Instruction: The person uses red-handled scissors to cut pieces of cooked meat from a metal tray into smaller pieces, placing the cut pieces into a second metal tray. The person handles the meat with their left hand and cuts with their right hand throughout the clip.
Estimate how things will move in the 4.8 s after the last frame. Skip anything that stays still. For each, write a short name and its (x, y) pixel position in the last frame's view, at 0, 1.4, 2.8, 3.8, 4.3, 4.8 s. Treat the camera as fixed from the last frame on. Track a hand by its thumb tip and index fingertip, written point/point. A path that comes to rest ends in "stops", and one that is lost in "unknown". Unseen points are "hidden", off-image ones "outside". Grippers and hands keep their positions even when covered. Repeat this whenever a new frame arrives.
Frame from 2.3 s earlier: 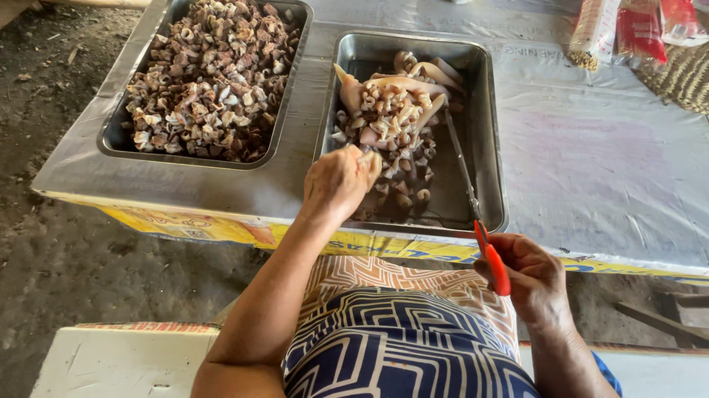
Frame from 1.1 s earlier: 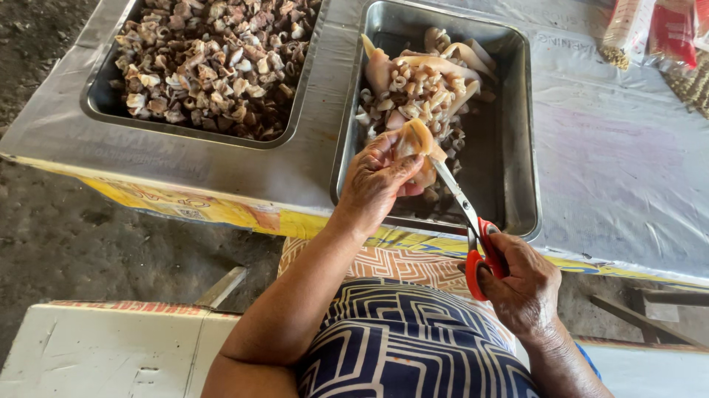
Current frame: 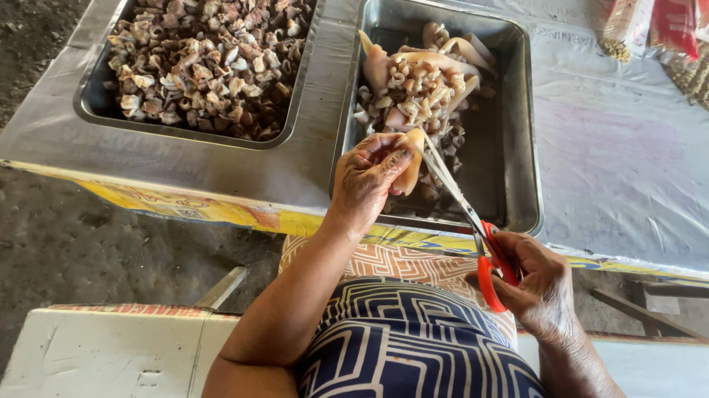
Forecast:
wide pale piece of meat: (410, 158) (413, 176) (405, 147) (405, 152) (412, 159) (417, 156)
left hand: (407, 149)/(412, 140) (419, 172)/(418, 164) (401, 144)/(391, 135) (413, 148)/(399, 126) (414, 156)/(411, 133) (414, 157)/(408, 127)
right hand: (470, 275)/(494, 235) (491, 271)/(502, 238) (475, 276)/(505, 238) (474, 279)/(502, 238) (481, 267)/(502, 240) (472, 274)/(499, 237)

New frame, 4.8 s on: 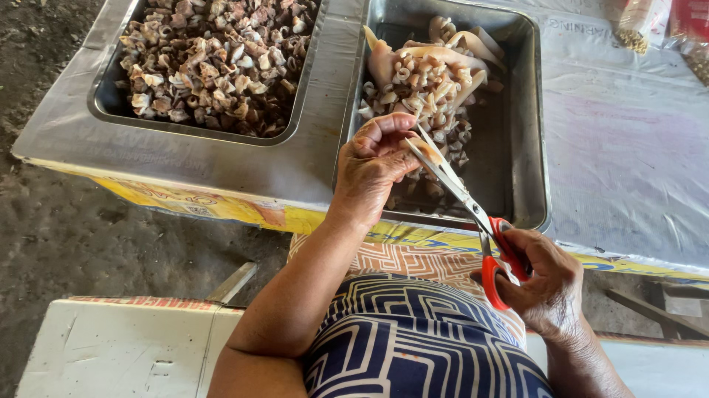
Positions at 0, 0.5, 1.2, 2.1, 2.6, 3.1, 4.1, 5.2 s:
red-handled scissors: (475, 210) (489, 208) (485, 204) (481, 206) (484, 208) (473, 209) (538, 189) (538, 203)
wide pale piece of meat: (421, 150) (416, 143) (429, 150) (435, 144) (418, 133) (431, 143) hidden hidden
left hand: (418, 152)/(412, 121) (403, 137)/(402, 124) (423, 143)/(421, 133) (426, 146)/(431, 137) (409, 138)/(410, 122) (419, 147)/(411, 126) (411, 146)/(415, 156) (436, 155)/(426, 153)
right hand: (478, 270)/(507, 233) (481, 275)/(513, 232) (488, 263)/(509, 235) (490, 266)/(508, 236) (486, 272)/(513, 230) (472, 273)/(502, 229) (540, 247)/(541, 221) (536, 272)/(549, 234)

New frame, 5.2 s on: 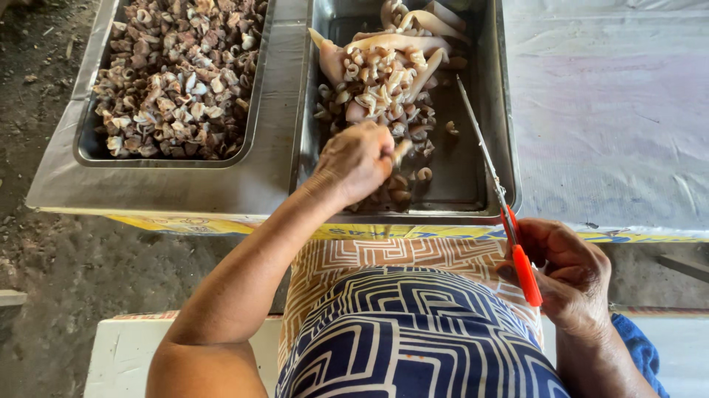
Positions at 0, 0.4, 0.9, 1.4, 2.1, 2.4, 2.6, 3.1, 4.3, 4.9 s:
red-handled scissors: (500, 193) (471, 212) (455, 213) (449, 219) (485, 203) (493, 202) (499, 195) (497, 193) (502, 197) (504, 198)
short pale piece of meat: (400, 149) (382, 136) (400, 154) (382, 165) hidden hidden hidden hidden hidden hidden
long pale strip of meat: hidden hidden hidden hidden hidden hidden hidden (404, 109) (415, 140) (389, 105)
left hand: (393, 156)/(383, 156) (369, 146)/(374, 137) (383, 168)/(393, 156) (376, 170)/(359, 126) (361, 156)/(365, 137) (368, 130)/(381, 100) (395, 132)/(396, 140) (393, 112)/(394, 113) (406, 145)/(398, 143) (371, 119)/(382, 111)
right hand: (502, 268)/(516, 225) (479, 277)/(506, 234) (464, 278)/(484, 243) (459, 281)/(481, 235) (496, 266)/(498, 237) (504, 264)/(507, 236) (508, 261)/(514, 232) (507, 261)/(513, 234) (506, 258)/(515, 230) (509, 259)/(518, 231)

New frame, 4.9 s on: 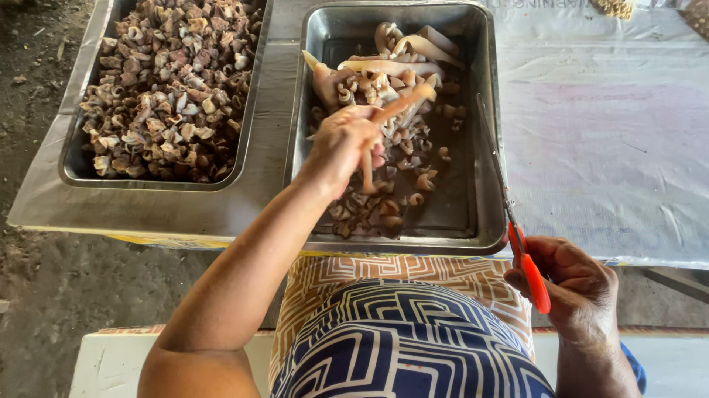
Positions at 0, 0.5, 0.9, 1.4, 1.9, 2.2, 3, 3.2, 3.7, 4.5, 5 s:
red-handled scissors: (508, 208) (503, 219) (488, 222) (493, 222) (481, 221) (477, 217) (472, 220) (475, 216) (486, 218) (473, 213) (476, 220)
long pale strip of meat: (390, 112) (380, 115) (419, 163) (402, 150) (426, 161) (432, 164) (422, 160) (424, 153) (408, 142) (419, 158) (413, 151)
left hand: (372, 126)/(383, 118) (370, 139)/(384, 129) (403, 177)/(422, 156) (398, 166)/(412, 157) (417, 176)/(438, 167) (424, 179)/(443, 170) (423, 176)/(433, 174) (420, 173)/(431, 158) (403, 155)/(411, 141) (408, 180)/(413, 163) (409, 170)/(414, 142)
right hand: (512, 271)/(522, 242) (501, 287)/(514, 247) (495, 291)/(508, 251) (496, 289)/(511, 252) (481, 295)/(498, 251) (482, 291)/(492, 252) (476, 294)/(489, 255) (483, 287)/(493, 251) (485, 291)/(502, 251) (482, 285)/(494, 249) (475, 292)/(492, 250)

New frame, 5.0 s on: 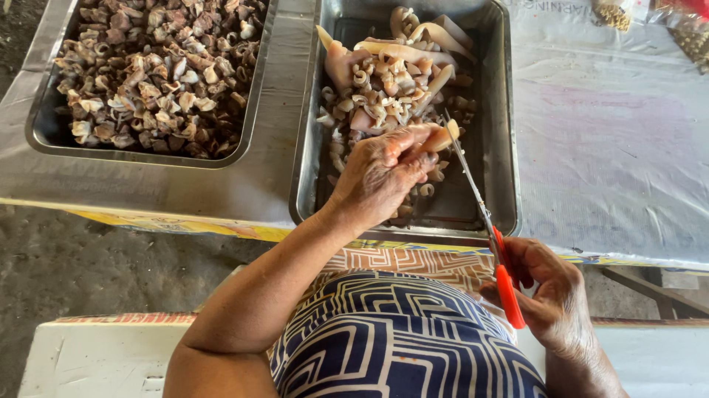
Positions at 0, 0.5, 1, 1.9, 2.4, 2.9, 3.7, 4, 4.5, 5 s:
long pale strip of meat: (439, 139) (446, 143) (439, 144) (432, 131) (453, 149) (430, 140) (424, 143) (431, 144) (436, 142) (429, 134)
left hand: (434, 158)/(439, 130) (437, 160)/(444, 147) (441, 154)/(441, 138) (422, 154)/(427, 133) (441, 171)/(444, 154) (429, 152)/(433, 143) (423, 149)/(426, 139) (428, 151)/(429, 147) (417, 163)/(419, 148) (420, 153)/(427, 139)
right hand: (483, 284)/(498, 244) (488, 277)/(498, 244) (480, 285)/(497, 246) (493, 278)/(503, 244) (484, 281)/(493, 243) (482, 283)/(498, 247) (481, 288)/(496, 249) (470, 290)/(489, 241) (482, 273)/(492, 244) (480, 283)/(488, 247)

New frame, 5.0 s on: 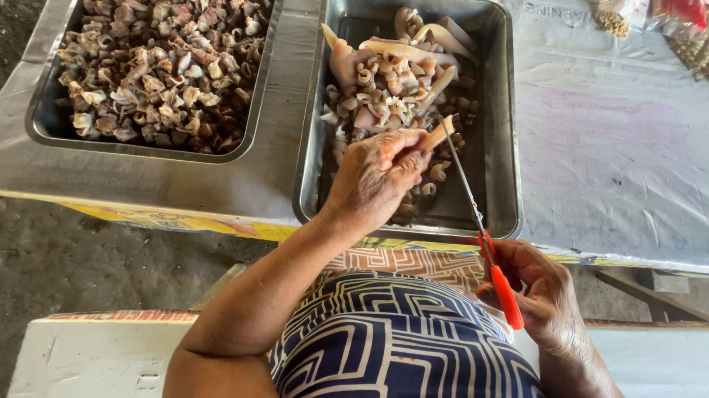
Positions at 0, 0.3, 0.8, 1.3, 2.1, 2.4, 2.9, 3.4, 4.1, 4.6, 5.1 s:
long pale strip of meat: (435, 135) (453, 149) (433, 143) (438, 149) (442, 151) (416, 140) (438, 157) (420, 148) (431, 162) (412, 150) (414, 141)
left hand: (426, 153)/(433, 140) (439, 169)/(446, 155) (430, 156)/(435, 142) (429, 171)/(435, 154) (431, 170)/(440, 150) (416, 151)/(423, 138) (432, 163)/(445, 154) (422, 153)/(428, 147) (427, 163)/(412, 109) (411, 147)/(419, 132) (406, 143)/(410, 127)
right hand: (481, 284)/(488, 248) (479, 280)/(487, 245) (477, 284)/(492, 244) (480, 277)/(490, 244) (477, 279)/(490, 243) (477, 277)/(495, 246) (469, 279)/(501, 235) (490, 266)/(503, 242) (476, 278)/(504, 234) (489, 270)/(504, 240) (478, 283)/(507, 240)

